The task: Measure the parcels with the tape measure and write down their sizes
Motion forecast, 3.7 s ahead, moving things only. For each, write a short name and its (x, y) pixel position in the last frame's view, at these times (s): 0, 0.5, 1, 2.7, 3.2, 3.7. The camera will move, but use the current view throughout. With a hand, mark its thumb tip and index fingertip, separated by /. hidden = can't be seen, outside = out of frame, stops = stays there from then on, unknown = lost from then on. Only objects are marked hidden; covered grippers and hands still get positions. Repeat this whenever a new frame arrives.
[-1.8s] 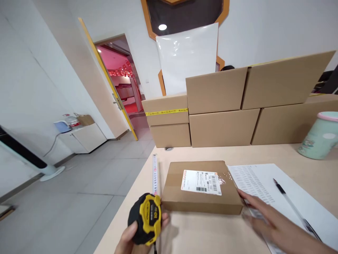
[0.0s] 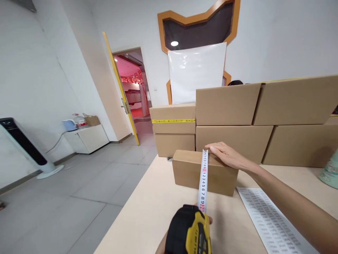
yellow and black tape measure: hidden hidden (189, 231) (192, 232) (191, 228) (190, 224)
right hand: (212, 147)/(205, 151) (209, 150)/(205, 160) (208, 150)/(203, 157) (211, 148)/(210, 150) unknown

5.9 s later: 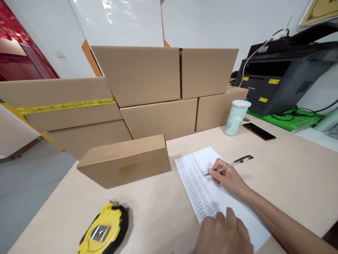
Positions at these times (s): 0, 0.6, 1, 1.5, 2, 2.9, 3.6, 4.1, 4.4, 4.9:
left hand: (243, 240)/(237, 217) (230, 230)/(216, 195) (229, 229)/(216, 195) (230, 228)/(217, 197) (229, 228)/(217, 196) (229, 225)/(218, 196) (230, 230)/(217, 196) stops
right hand: (208, 169)/(215, 173) (208, 173)/(214, 175) (210, 175)/(219, 180) (210, 177)/(219, 181) (210, 177)/(219, 182) (210, 176)/(219, 181) stops

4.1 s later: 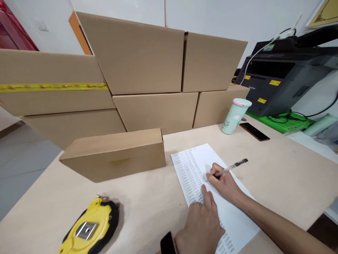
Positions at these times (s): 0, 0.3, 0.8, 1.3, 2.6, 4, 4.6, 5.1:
small cardboard parcel with shipping label: (116, 155) (116, 155) (116, 155) (116, 155) (116, 155) (117, 231) (126, 219) (126, 219)
yellow and black tape measure: (90, 229) (90, 229) (90, 229) (90, 229) (90, 229) outside outside outside
black and clear pen: (227, 169) (226, 169) (227, 169) (227, 170) (205, 206) stops
left hand: (221, 225)/(211, 194) (221, 226)/(211, 194) (221, 226)/(211, 194) (222, 226)/(212, 194) (217, 237)/(205, 200) unknown
right hand: (208, 174)/(216, 178) (207, 174)/(215, 178) (208, 173)/(216, 178) (208, 173)/(216, 177) (210, 173)/(203, 166) outside/(128, 234) (170, 179)/(171, 180) (174, 166)/(179, 168)

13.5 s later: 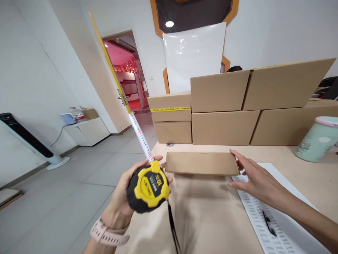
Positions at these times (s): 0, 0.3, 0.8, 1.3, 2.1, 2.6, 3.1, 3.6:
small cardboard parcel with shipping label: (202, 165) (200, 158) stops
yellow and black tape measure: (148, 188) (159, 203) (201, 219) (192, 214) (207, 215) (216, 216) (210, 216) (206, 217)
left hand: (153, 163)/(161, 158) (166, 167)/(177, 169) (198, 174)/(219, 202) (183, 179)/(207, 190) unknown
right hand: (229, 178)/(230, 150) (222, 154)/(222, 140) (210, 135)/(203, 134) (202, 138)/(200, 143) (200, 142)/(201, 146) (199, 143)/(203, 145) stops

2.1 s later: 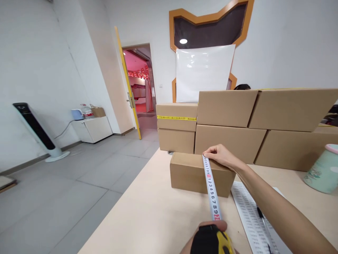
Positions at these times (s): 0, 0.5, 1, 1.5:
yellow and black tape measure: (209, 241) (218, 244) (211, 243) (206, 243)

